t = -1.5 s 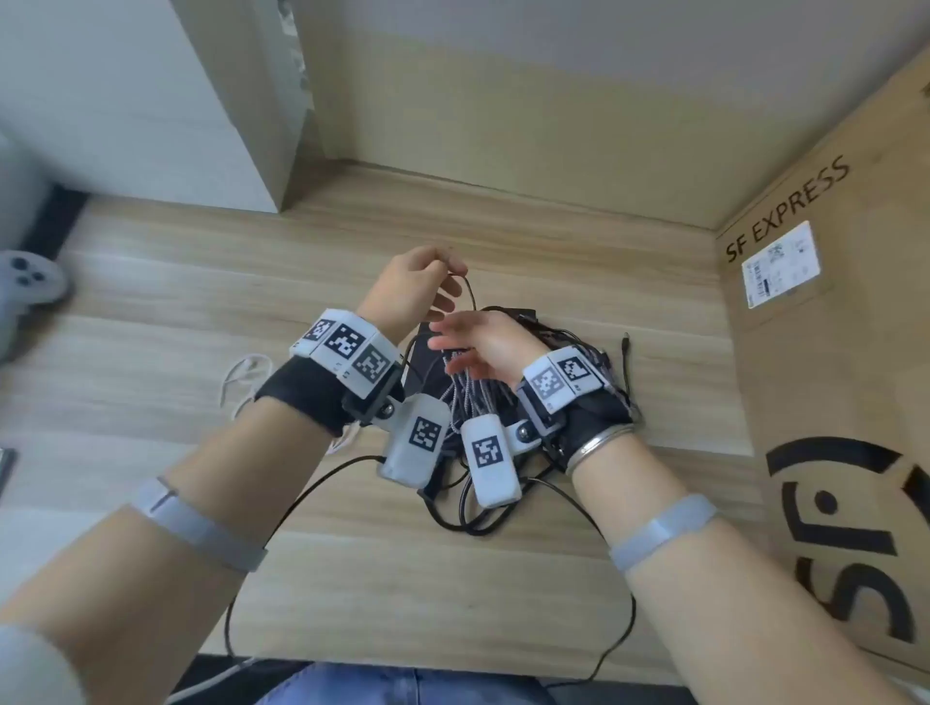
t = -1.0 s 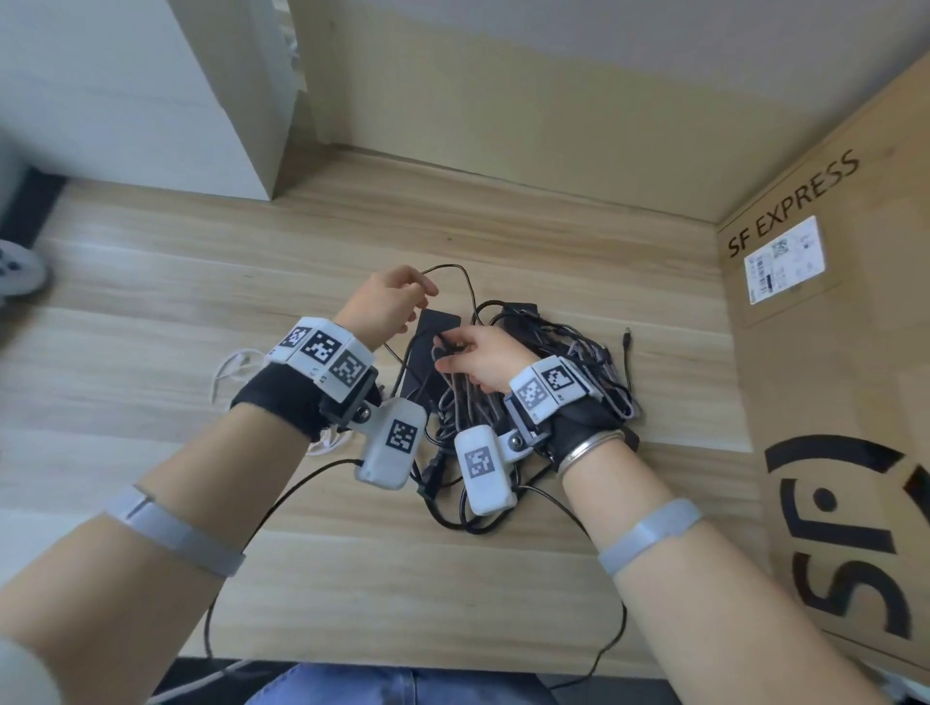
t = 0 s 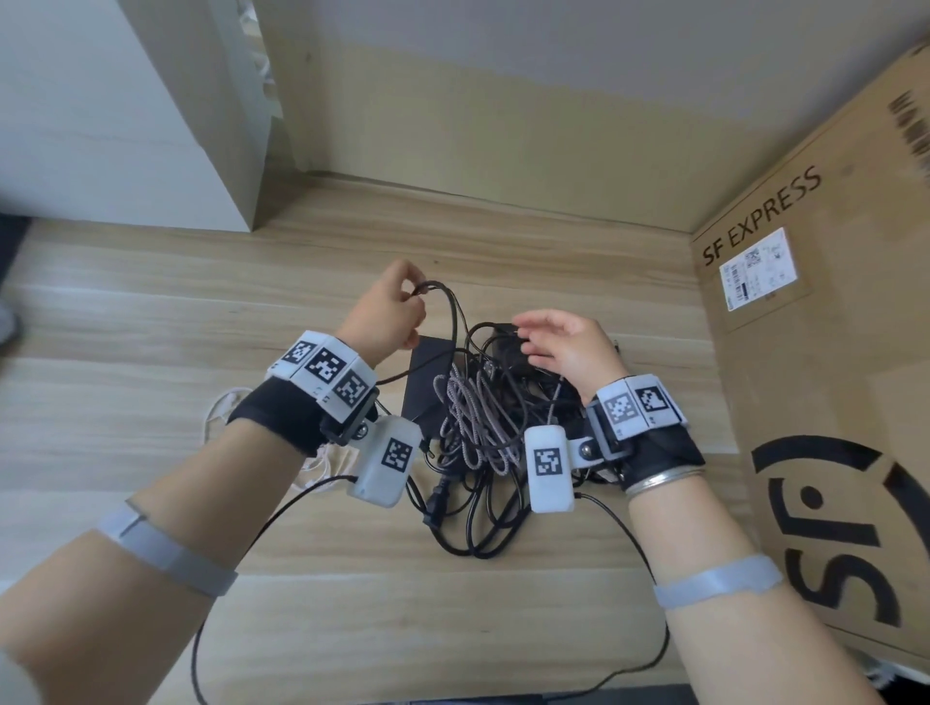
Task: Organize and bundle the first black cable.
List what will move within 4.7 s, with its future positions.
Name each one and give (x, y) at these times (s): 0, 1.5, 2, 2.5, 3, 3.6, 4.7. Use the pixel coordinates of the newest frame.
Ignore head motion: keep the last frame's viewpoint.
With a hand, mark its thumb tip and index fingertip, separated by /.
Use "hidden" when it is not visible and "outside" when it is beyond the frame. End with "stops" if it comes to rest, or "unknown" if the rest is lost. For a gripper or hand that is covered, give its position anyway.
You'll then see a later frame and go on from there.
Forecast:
black USB cable: (448, 302) (524, 296) (541, 299) (495, 328) (471, 305) (429, 315) (444, 279)
left hand: (412, 301)/(427, 292) (503, 292)/(507, 302) (473, 300)/(483, 298) (465, 312)/(461, 311) (497, 309)/(491, 313) (449, 271)/(441, 295) (453, 311)/(447, 326)
right hand: (531, 334)/(510, 321) (564, 372)/(547, 355) (588, 290)/(606, 295) (559, 316)/(551, 312) (483, 375)/(480, 386) (410, 402)/(416, 391) (476, 270)/(477, 226)

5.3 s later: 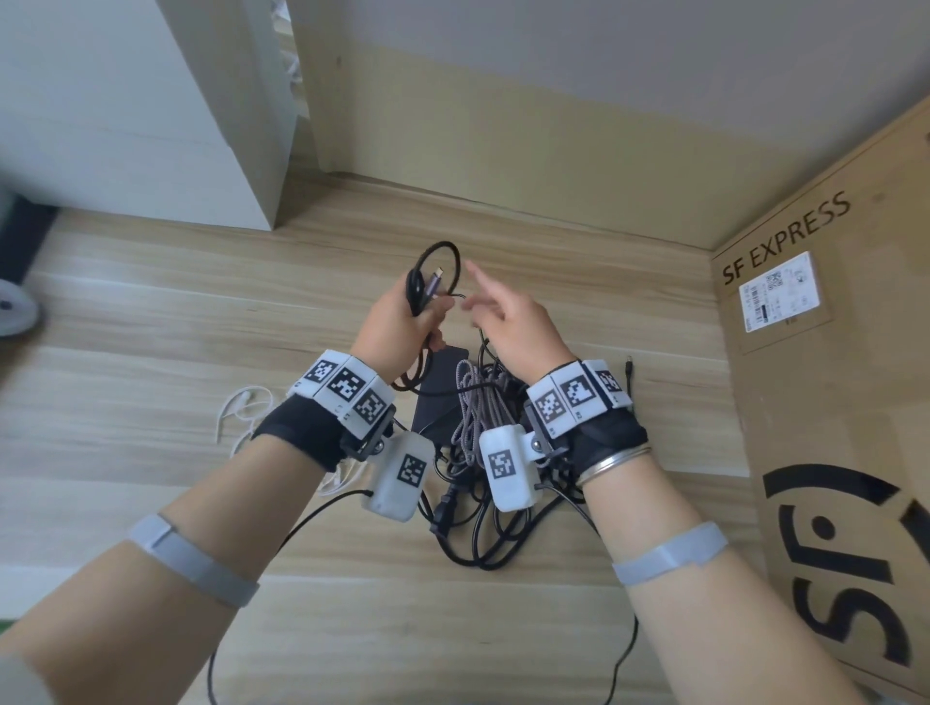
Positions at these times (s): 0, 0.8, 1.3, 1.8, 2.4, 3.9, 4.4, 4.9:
black USB cable: (427, 294) (474, 303) (438, 277) (432, 282) (476, 309) (431, 268) (454, 288) (447, 307)
left hand: (447, 298)/(445, 297) (503, 342)/(480, 336) (467, 270)/(455, 287) (448, 280)/(467, 284) (519, 328)/(472, 351) (456, 257)/(458, 280) (491, 302)/(473, 293) (487, 331)/(475, 324)
right hand: (473, 301)/(465, 259) (505, 302)/(510, 303) (510, 340)/(518, 377) (479, 359)/(498, 374) (529, 323)/(523, 328) (501, 335)/(495, 326) (535, 309)/(528, 306) (509, 320)/(514, 318)

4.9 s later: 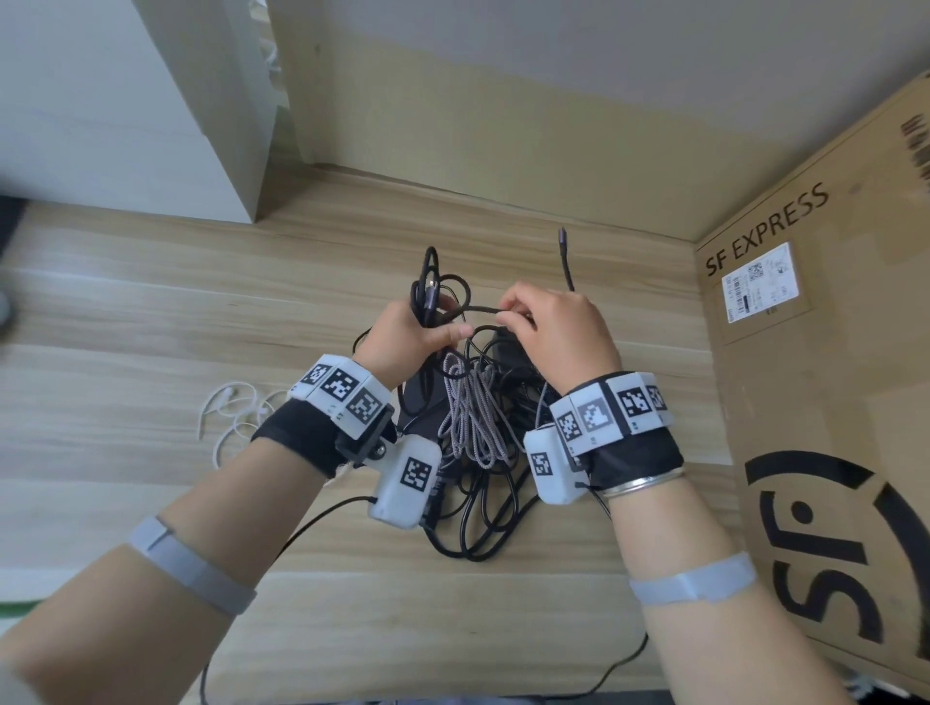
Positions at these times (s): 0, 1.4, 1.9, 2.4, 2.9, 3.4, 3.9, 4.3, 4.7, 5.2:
black USB cable: (432, 299) (398, 326) (348, 347) (249, 348) (236, 351) (252, 331) (301, 328) (362, 327) (410, 334) (420, 353)
white cable tie: hidden hidden hidden hidden hidden (319, 347) (383, 320) (405, 367) (443, 354) (420, 325)
left hand: (472, 324)/(460, 316) (448, 354)/(431, 352) (380, 367)/(386, 361) (288, 348)/(270, 372) (277, 355)/(249, 381) (292, 337)/(264, 355) (336, 312)/(332, 332) (395, 303)/(391, 334) (423, 343)/(422, 354) (433, 369)/(415, 342)
right hand: (493, 312)/(499, 310) (437, 348)/(444, 326) (367, 354)/(368, 334) (310, 398)/(305, 398) (295, 388)/(304, 397) (351, 338)/(334, 337) (384, 333)/(387, 346) (411, 358)/(412, 385) (450, 348)/(441, 353) (429, 343)/(424, 351)

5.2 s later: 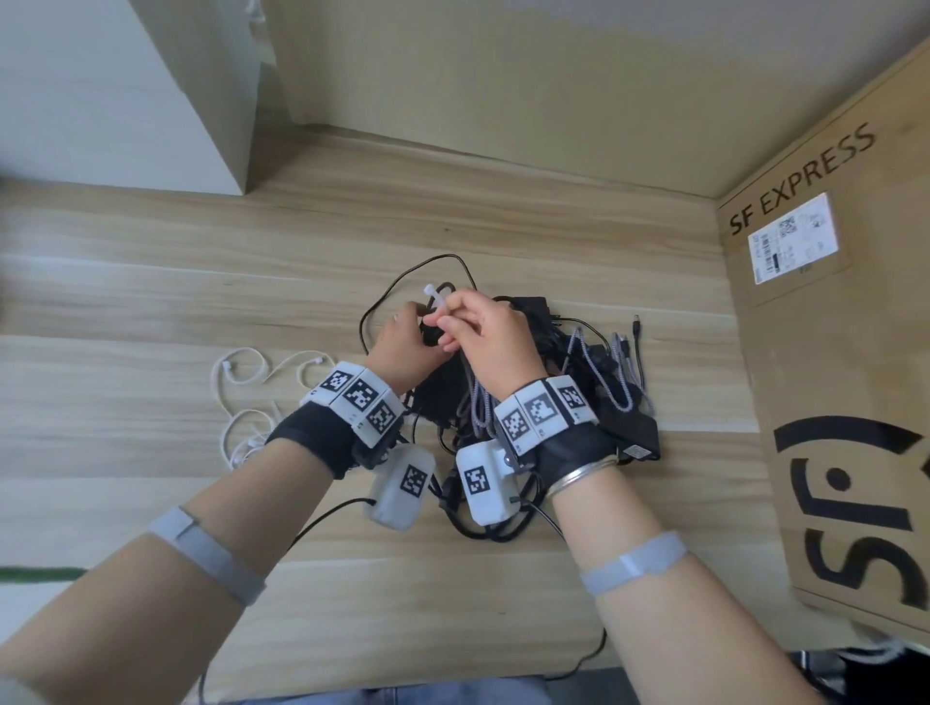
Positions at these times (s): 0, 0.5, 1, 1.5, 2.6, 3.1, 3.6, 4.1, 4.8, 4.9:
black USB cable: (433, 329) (439, 331) (439, 344) (440, 346) (449, 336) (443, 320) (428, 299) (403, 295) (450, 291) (454, 291)
white cable tie: (434, 298) (440, 319) (441, 327) (436, 331) (456, 342) (440, 343) (422, 334) (423, 303) (454, 292) (458, 291)
left hand: (448, 345)/(427, 317) (428, 327)/(434, 316) (434, 338)/(430, 329) (432, 339)/(438, 325) (446, 354)/(436, 349) (440, 344)/(429, 341) (422, 339)/(413, 335) (414, 310)/(391, 304) (385, 292)/(405, 280) (381, 308)/(406, 296)
right hand: (444, 317)/(440, 325) (439, 332)/(450, 345) (452, 328)/(443, 337) (447, 334)/(444, 343) (481, 316)/(482, 340) (452, 329)/(457, 353) (427, 315)/(430, 338) (449, 292)/(452, 303) (468, 299)/(450, 306) (472, 298)/(450, 300)

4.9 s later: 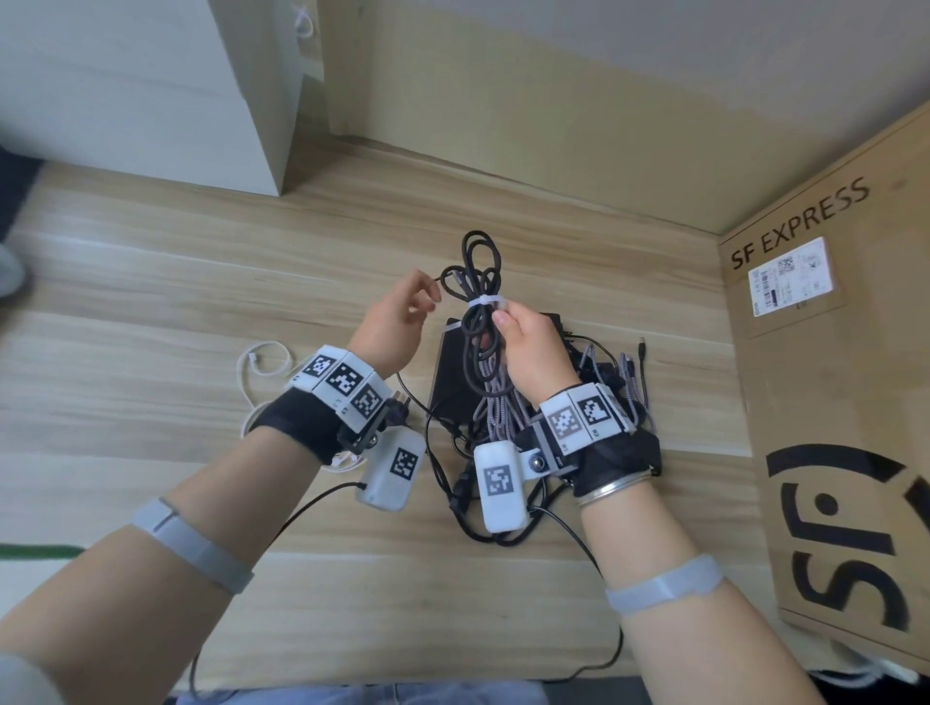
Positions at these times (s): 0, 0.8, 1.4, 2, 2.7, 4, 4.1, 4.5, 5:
black USB cable: (481, 301) (484, 314) (475, 331) (471, 337) (463, 323) (429, 238) (426, 228) (387, 191) (369, 187)
white cable tie: (485, 301) (483, 318) (476, 337) (479, 352) (476, 342) (429, 236) (424, 223) (385, 191) (367, 192)
left hand: (410, 311)/(436, 302) (455, 313)/(455, 316) (466, 322)/(455, 322) (473, 346)/(450, 337) (476, 344)/(443, 318) (427, 244)/(412, 270) (427, 229)/(410, 256) (394, 199)/(381, 221) (361, 220)/(363, 212)
right hand: (498, 308)/(476, 309) (498, 332)/(471, 318) (493, 348)/(476, 329) (484, 355)/(475, 348) (484, 341)/(480, 315) (435, 245)/(446, 223) (430, 234)/(441, 213) (399, 208)/(398, 183) (374, 212)/(372, 192)

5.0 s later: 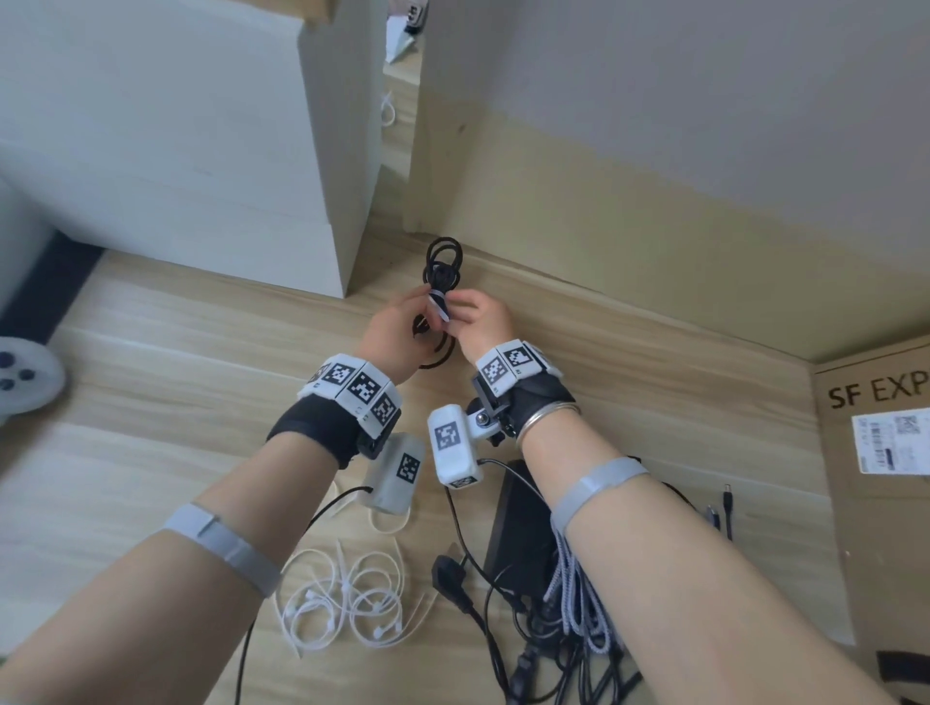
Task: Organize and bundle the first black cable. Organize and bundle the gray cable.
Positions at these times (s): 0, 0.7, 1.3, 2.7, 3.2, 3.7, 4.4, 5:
gray braided cable: (581, 599) (581, 599) (581, 599) (581, 599) (616, 593) (594, 589) (579, 577) (593, 579)
left hand: (431, 338)/(435, 331) (428, 331)/(442, 332) (503, 381)/(521, 379) (600, 527)/(599, 496) (660, 518)/(645, 536) (629, 508)/(618, 547) (590, 525)/(564, 466) (582, 506)/(608, 500)
right hand: (445, 328)/(444, 302) (478, 326)/(456, 314) (547, 379)/(516, 367) (668, 545)/(651, 510) (672, 518)/(661, 516) (661, 509)/(656, 483) (618, 527)/(609, 485) (678, 545)/(672, 498)

